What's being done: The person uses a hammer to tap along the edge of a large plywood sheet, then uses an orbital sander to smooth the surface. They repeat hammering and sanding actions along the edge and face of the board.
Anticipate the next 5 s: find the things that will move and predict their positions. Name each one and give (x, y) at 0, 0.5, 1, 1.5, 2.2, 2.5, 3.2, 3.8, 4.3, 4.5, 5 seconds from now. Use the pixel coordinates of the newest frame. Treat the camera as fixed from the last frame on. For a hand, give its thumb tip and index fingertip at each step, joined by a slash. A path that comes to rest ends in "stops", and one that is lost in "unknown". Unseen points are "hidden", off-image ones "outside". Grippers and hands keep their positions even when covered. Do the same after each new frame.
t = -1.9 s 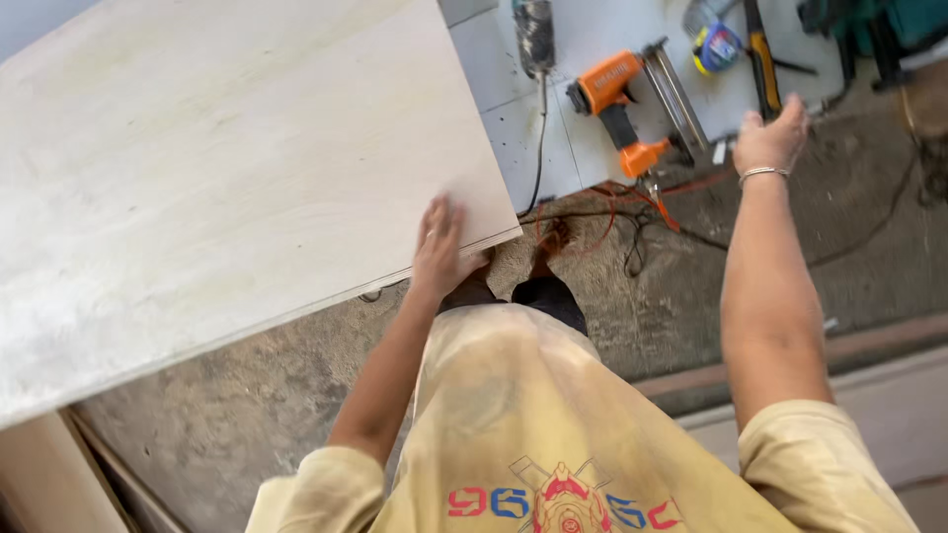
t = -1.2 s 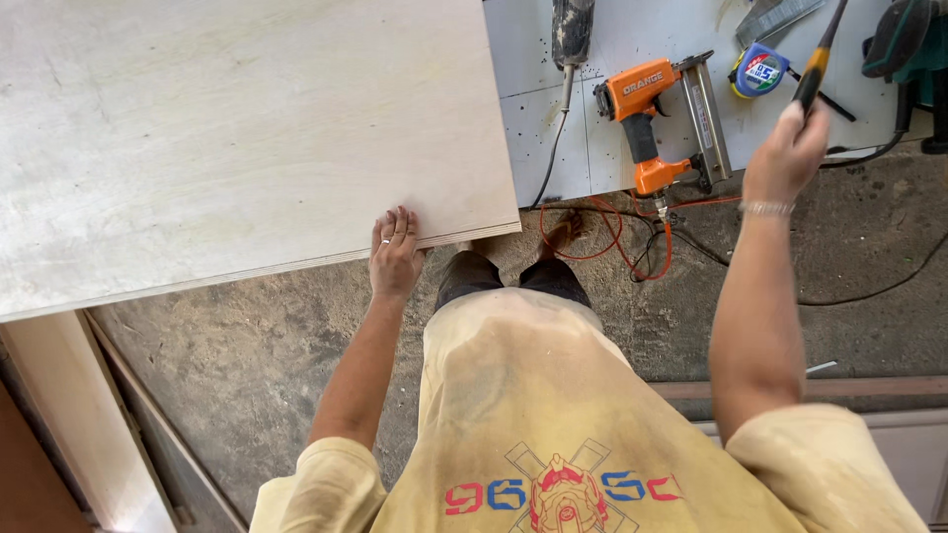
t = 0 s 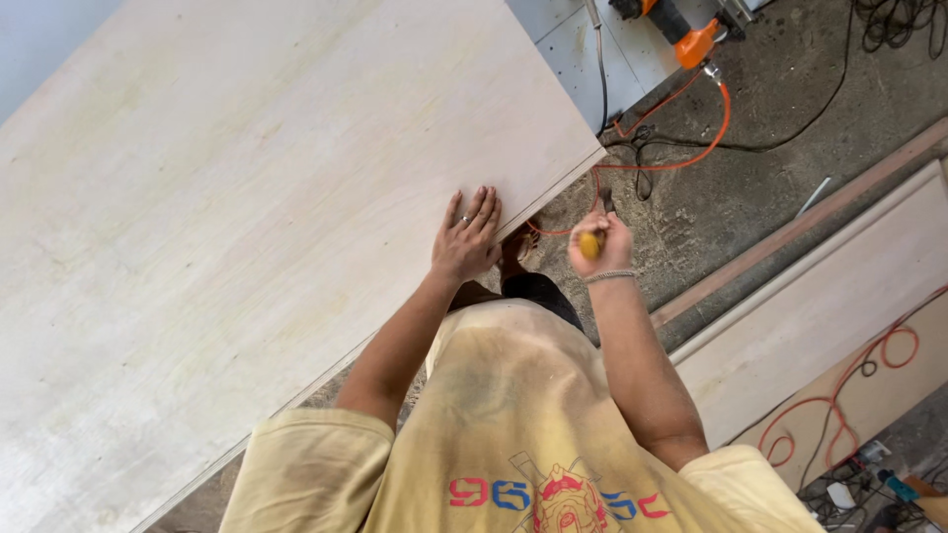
claw hammer with yellow and black handle: (598, 222) (562, 253) (557, 248) (482, 307) (391, 389) (341, 430) (294, 467) outside outside outside outside
left hand: (497, 250)/(499, 203) (498, 243)/(503, 198) (372, 345)/(380, 318) (367, 353)/(375, 331) (313, 398)/(315, 374) (251, 447)/(255, 426) (188, 504)/(193, 485) (156, 526)/(144, 516) outside outside outside
right hand: (600, 210)/(598, 216) (568, 229)/(566, 240) (577, 233)/(568, 243) (495, 287)/(486, 298) (394, 362)/(385, 377) (351, 403)/(339, 418) (296, 447)/(285, 463) (207, 520)/outside outside outside outside

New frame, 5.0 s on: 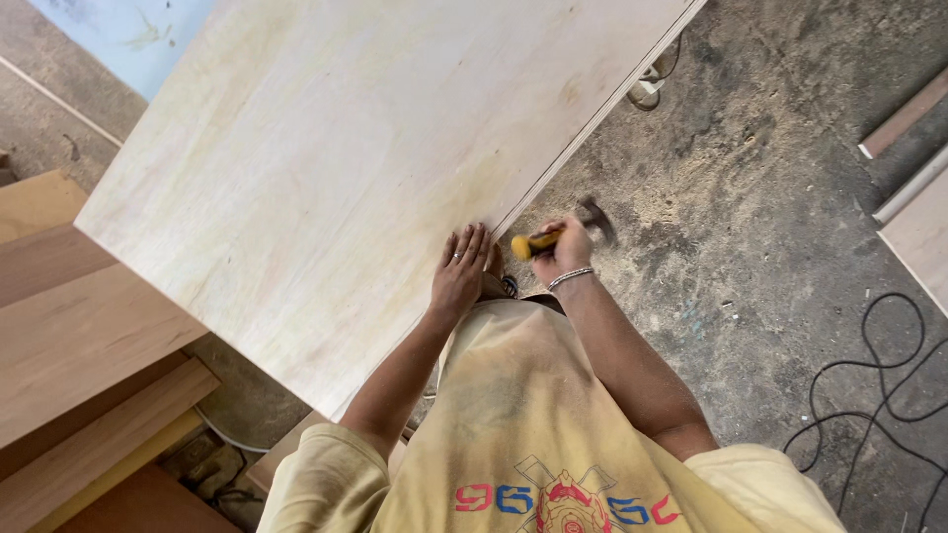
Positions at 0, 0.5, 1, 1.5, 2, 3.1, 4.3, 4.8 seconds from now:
claw hammer with yellow and black handle: (554, 235) (498, 290) (452, 348) (402, 407) (344, 459) (338, 444) (555, 235) (657, 338)
left hand: (478, 264)/(490, 232) (406, 343)/(413, 312) (383, 375)/(385, 350) (344, 380)/(361, 366) (342, 376)/(361, 361) (339, 375)/(357, 359) (386, 307)/(392, 281) (571, 100)/(577, 61)
right hand: (563, 210)/(561, 227) (514, 255)/(508, 270) (468, 316)/(463, 333) (420, 375)/(416, 384) (367, 422)/(357, 433) (364, 414)/(353, 429) (565, 205)/(556, 226) (648, 323)/(639, 335)

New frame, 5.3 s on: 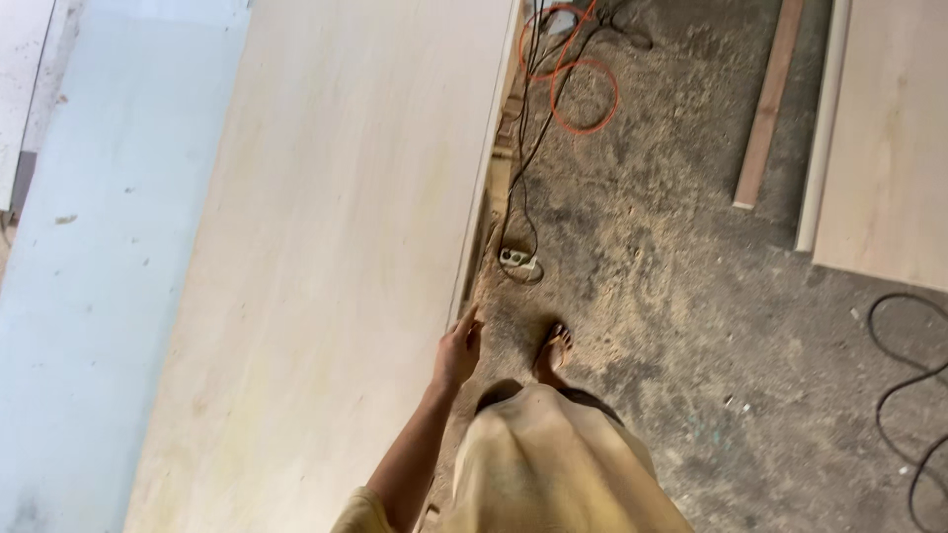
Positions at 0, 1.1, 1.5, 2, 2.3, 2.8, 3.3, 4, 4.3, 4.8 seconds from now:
left hand: (482, 328)/(482, 303) (530, 141)/(528, 157) (573, 75)/(572, 100) (593, 21)/(584, 52) outside (520, 203)/(478, 191) (483, 347)/(445, 341) outside outside outside
right hand: (657, 489)/(655, 502) outside outside outside outside outside (433, 106)/(420, 97) (379, 364)/(368, 355) (394, 417)/(389, 406) outside

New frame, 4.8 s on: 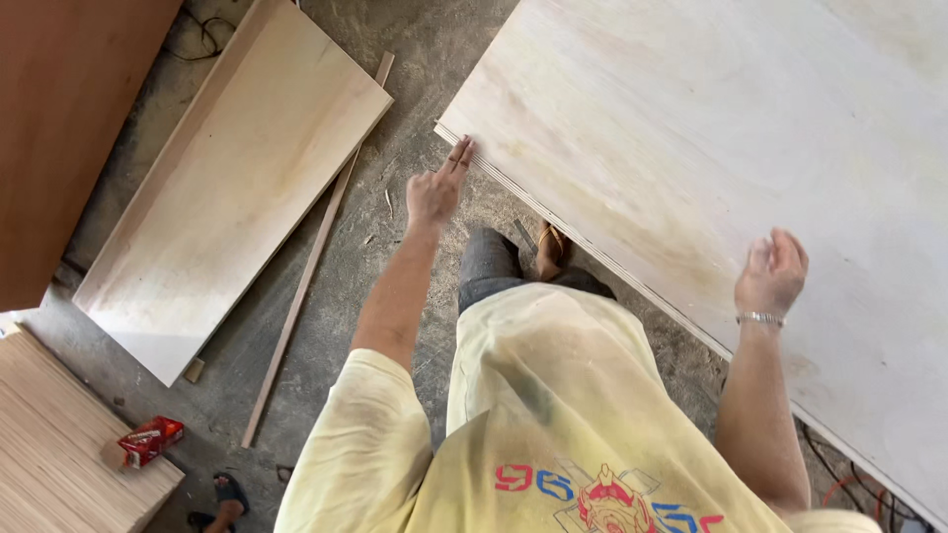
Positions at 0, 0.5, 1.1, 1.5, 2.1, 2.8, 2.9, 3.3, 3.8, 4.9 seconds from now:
left hand: (443, 176)/(475, 147) (422, 137)/(415, 131) (464, 132)/(463, 148) (452, 114)/(454, 130) (726, 319)/(726, 283) outside outside outside outside outside
right hand: (762, 247)/(774, 238) (597, 210)/(618, 198) (563, 312)/(579, 319) (476, 419)/(468, 419) (610, 492)/(597, 481) outside outside outside outside outside

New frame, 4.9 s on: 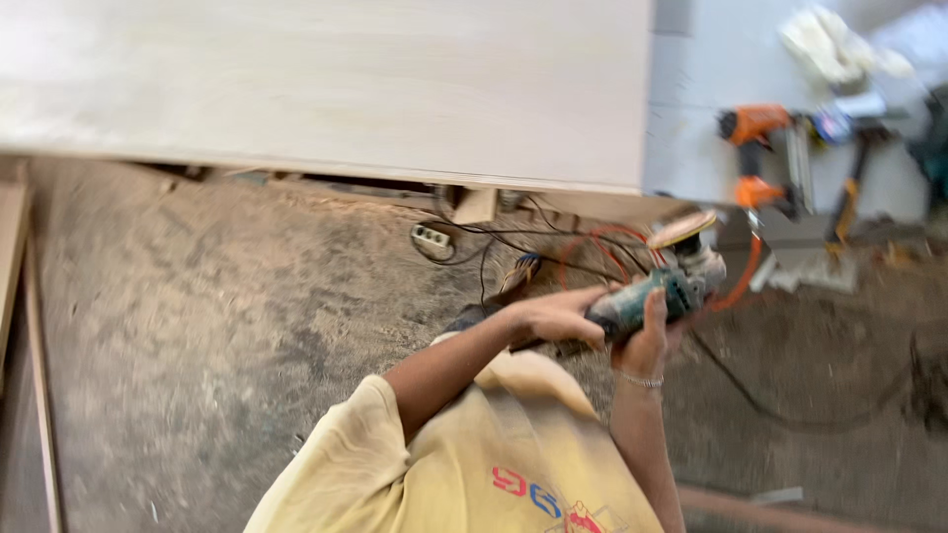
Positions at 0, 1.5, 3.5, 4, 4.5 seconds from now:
teal corded disc sander: (662, 293) (46, 155) outside outside outside
left hand: (610, 348)/(623, 298) outside unknown
right hand: (644, 282)/(671, 266) (31, 155)/(28, 102) outside outside outside

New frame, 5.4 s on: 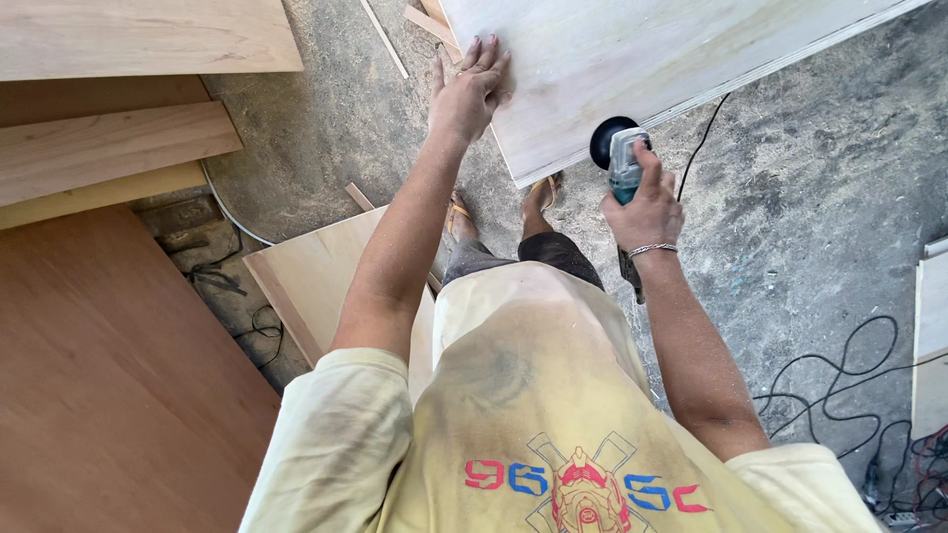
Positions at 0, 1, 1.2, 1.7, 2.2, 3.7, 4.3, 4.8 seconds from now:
teal corded disc sander: (625, 181) (602, 193) (543, 211) (540, 211) (608, 186) (533, 216) (545, 194) (580, 191)
left hand: (506, 95)/(510, 51) (511, 87)/(491, 91) (508, 85)/(491, 85) (505, 83)/(494, 83) (511, 79)/(487, 85) (449, 132)/(452, 141) (497, 76)/(479, 67) (497, 75)/(478, 71)
right hand: (601, 196)/(631, 153) (592, 207)/(613, 162) (540, 228)/(552, 182) (535, 226)/(555, 185) (586, 204)/(614, 161) (527, 225)/(546, 183) (533, 206)/(560, 166) (560, 208)/(589, 162)

